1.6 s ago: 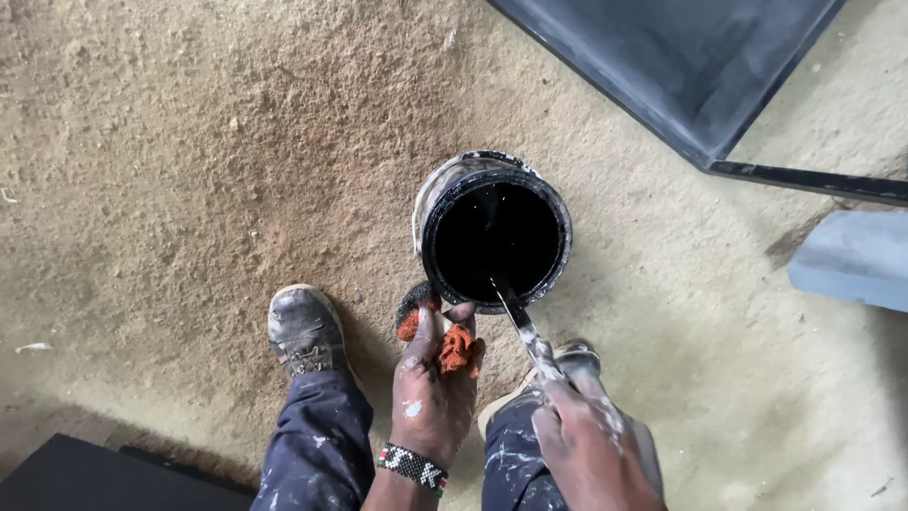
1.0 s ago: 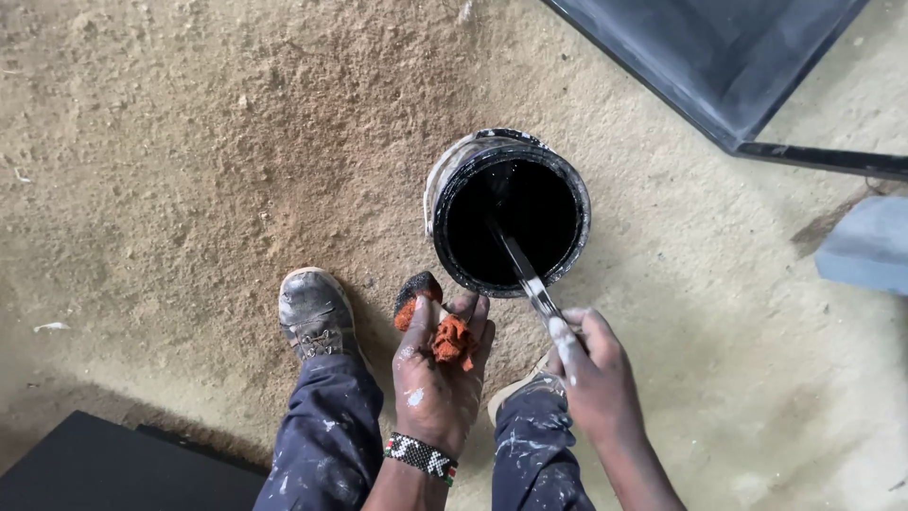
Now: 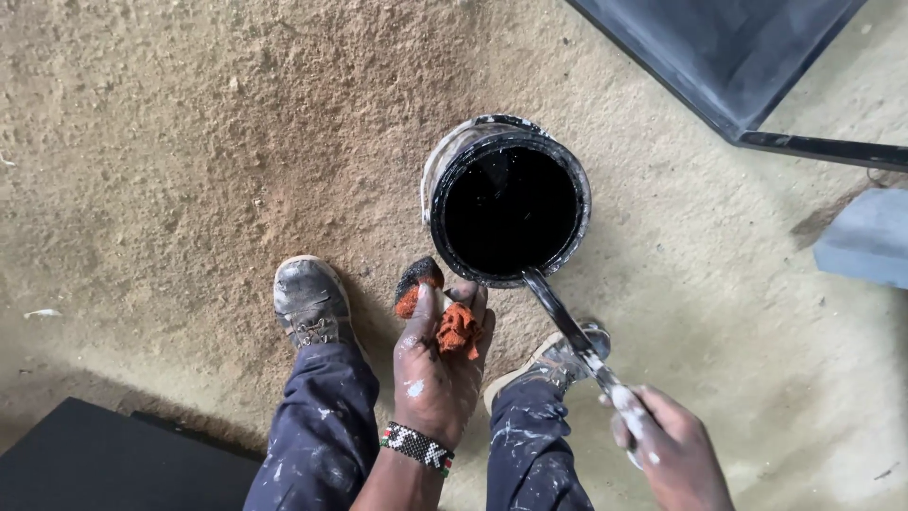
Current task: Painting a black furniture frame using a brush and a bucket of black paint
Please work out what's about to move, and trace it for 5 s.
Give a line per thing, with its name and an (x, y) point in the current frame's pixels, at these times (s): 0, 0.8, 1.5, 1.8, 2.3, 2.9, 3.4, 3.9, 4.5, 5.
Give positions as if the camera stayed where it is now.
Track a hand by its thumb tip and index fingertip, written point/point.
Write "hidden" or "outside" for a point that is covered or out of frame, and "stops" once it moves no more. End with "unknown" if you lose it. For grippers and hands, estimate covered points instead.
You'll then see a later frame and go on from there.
paint-covered stirring stick: (582, 348) (584, 347) (548, 290) (575, 341) (738, 364) outside outside stops
orange cloth paint applicator: (436, 308) (439, 307) (441, 302) (453, 291) (703, 331) outside outside (828, 259) (533, 192) (522, 205)
left hand: (423, 290)/(451, 292) (429, 287)/(439, 301) (435, 279)/(441, 297) (454, 265)/(456, 278) (705, 375)/(697, 386) outside outside (703, 317)/(693, 332) (448, 270)/(439, 251) (443, 282)/(439, 263)
right hand: (623, 392)/(599, 409) (630, 386)/(600, 415) (591, 375)/(585, 342) (646, 425)/(625, 392) (818, 466)/(802, 434) outside outside (849, 268)/(789, 273) (543, 201)/(551, 198) (532, 173)/(519, 187)

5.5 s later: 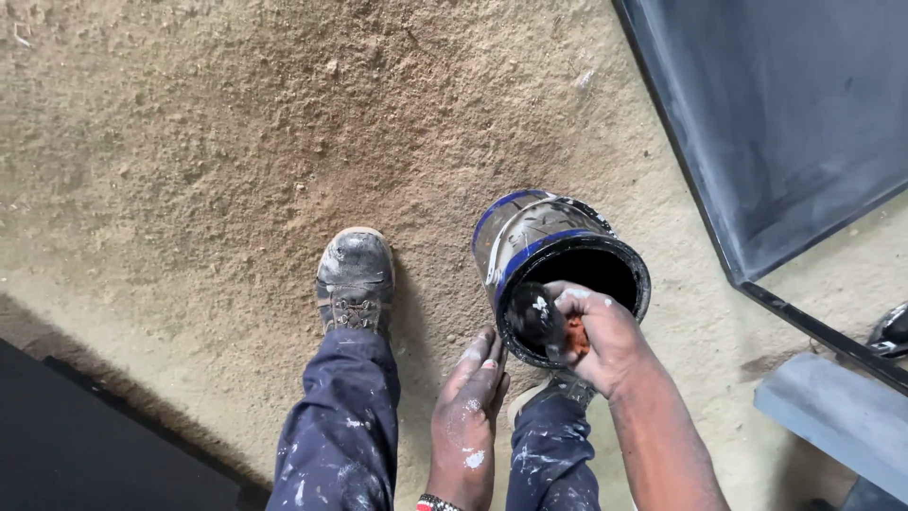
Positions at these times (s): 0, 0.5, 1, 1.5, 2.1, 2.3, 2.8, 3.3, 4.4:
black paint bucket: (559, 275) (559, 275) (523, 291) (564, 146) (535, 83) stops
orange cloth paint applicator: (550, 321) (539, 310) (583, 343) (699, 341) (743, 216) (753, 218) (722, 163) (688, 113) (819, 259)
left hand: (492, 364)/(489, 334) (487, 257)/(483, 254) (452, 284)/(442, 291) (529, 263)/(527, 223) (667, 176)/(653, 167) (713, 161)/(684, 166) (679, 164)/(634, 185) (688, 159)/(647, 185) (669, 198)/(658, 206)
right hand: (555, 312)/(544, 291) (541, 291)/(538, 298) (593, 323)/(593, 321) (705, 349)/(710, 322) (716, 196)/(721, 192) (735, 208)/(731, 208) (717, 146)/(718, 137) (694, 100)/(689, 94) (792, 258)/(794, 262)

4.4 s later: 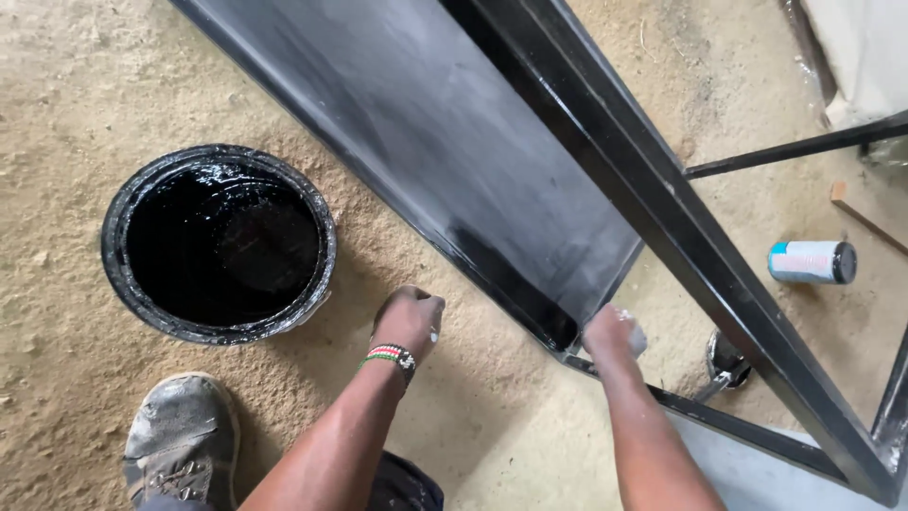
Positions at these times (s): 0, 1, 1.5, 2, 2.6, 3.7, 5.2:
black paint bucket: (220, 244) (220, 244) (220, 244) (220, 244) (222, 230) (217, 234) (53, 79)
orange cloth paint applicator: (619, 326) (376, 166) (426, 288) (355, 275) (276, 260) (216, 285) (38, 111)
left hand: (440, 310)/(440, 320) (392, 315)/(398, 319) (288, 394)/(303, 383) (170, 293)/(185, 301) (146, 281)/(161, 257) (162, 335)/(196, 314) outside/(34, 207)
right hand: (599, 333)/(605, 335) (377, 157)/(369, 163) (433, 284)/(431, 278) (387, 269)/(389, 264) (255, 246)/(272, 245) (208, 270)/(205, 274) (44, 104)/(46, 89)

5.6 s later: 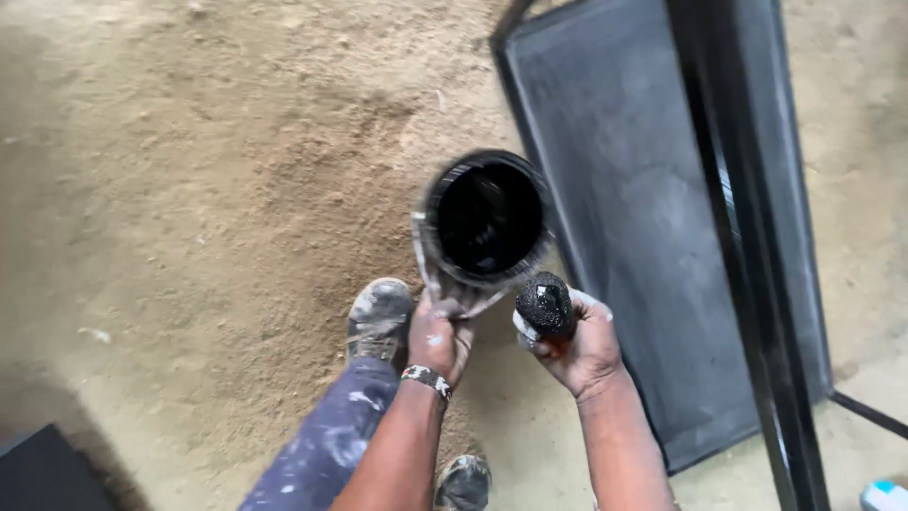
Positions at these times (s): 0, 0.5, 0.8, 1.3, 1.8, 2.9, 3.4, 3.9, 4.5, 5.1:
black paint bucket: (484, 223) (460, 209) stops
orange cloth paint applicator: (546, 315) (623, 343) (620, 356) (598, 265) (652, 454) (585, 263) (605, 342) (550, 167) (577, 335) (524, 276)
left hand: (468, 301)/(457, 262) (555, 281)/(555, 276) (541, 298)/(556, 278) (567, 287)/(560, 286) (602, 335)/(592, 344) (511, 250)/(512, 251) (521, 253)/(518, 259) (508, 265)/(510, 254) (468, 316)/(479, 318) (385, 234)/(383, 221)
right hand: (552, 300)/(543, 294) (619, 335)/(624, 329) (609, 353)/(614, 353) (598, 264)/(594, 271) (659, 450)/(655, 453) (582, 251)/(585, 260) (604, 325)/(604, 324) (550, 166)/(547, 168) (581, 325)/(580, 324) (500, 229)/(505, 233)

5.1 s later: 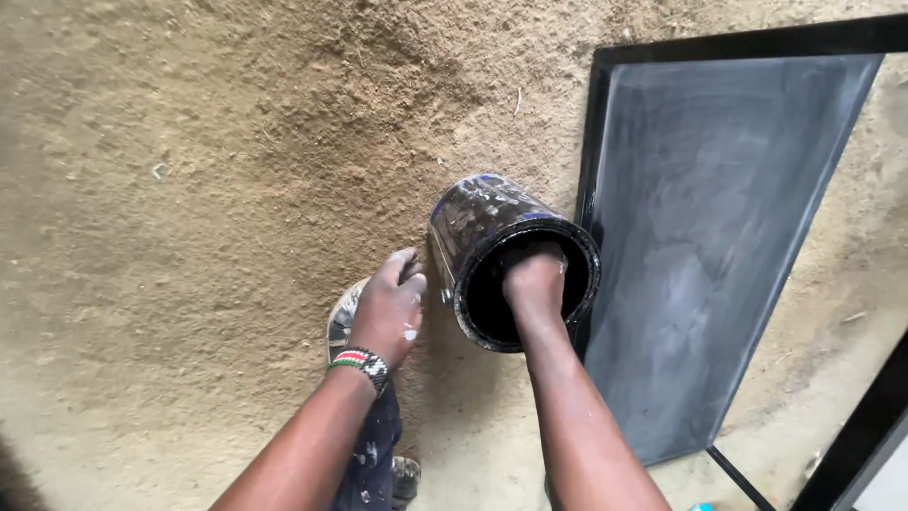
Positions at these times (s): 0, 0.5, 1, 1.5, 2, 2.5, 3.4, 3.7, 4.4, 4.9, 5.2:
black paint bucket: (514, 260) (514, 260) (520, 262) (520, 262) (546, 244) outside outside stops
orange cloth paint applicator: (553, 357) (526, 296) (517, 303) (506, 291) (548, 279) (626, 242) (595, 236) (612, 150) (588, 344) (623, 78) (613, 88)
left hand: (424, 279)/(416, 248) (455, 331)/(443, 282) (468, 342)/(467, 321) (474, 349)/(469, 310) (496, 345)/(490, 304) (493, 176)/(488, 129) (552, 128)/(556, 153) (555, 131)/(561, 155) (548, 160)/(554, 165) (533, 136)/(537, 139) (513, 123)/(517, 122)
right hand: (521, 269)/(522, 272) (525, 279)/(539, 286) (521, 294)/(538, 288) (514, 293)/(531, 290) (558, 265)/(559, 270) (652, 244)/(646, 215) (597, 220)/(599, 227) (613, 143)/(610, 158) (590, 335)/(589, 332) (622, 74)/(609, 73) (611, 85)/(614, 71)

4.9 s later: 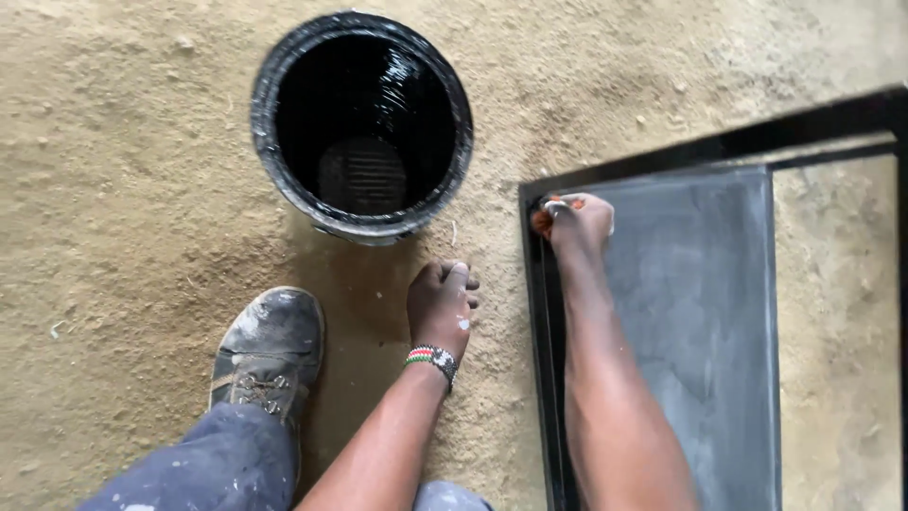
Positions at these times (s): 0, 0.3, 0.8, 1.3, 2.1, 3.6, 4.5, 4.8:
orange cloth paint applicator: (549, 214) (541, 223) (541, 225) (559, 418) (547, 320) (550, 241) (560, 447) (559, 452)
left hand: (467, 270)/(473, 273) (446, 260)/(452, 259) (447, 259)/(455, 258) (458, 272)/(470, 261) (495, 277)/(499, 268) (498, 276)/(505, 285) (495, 341)/(499, 351) (456, 295)/(461, 312)
right hand: (548, 211)/(536, 211) (537, 221)/(539, 209) (531, 227)/(522, 216) (561, 405)/(553, 400) (543, 316)/(540, 315) (541, 239)/(544, 236) (566, 438)/(568, 438) (557, 439)/(556, 429)

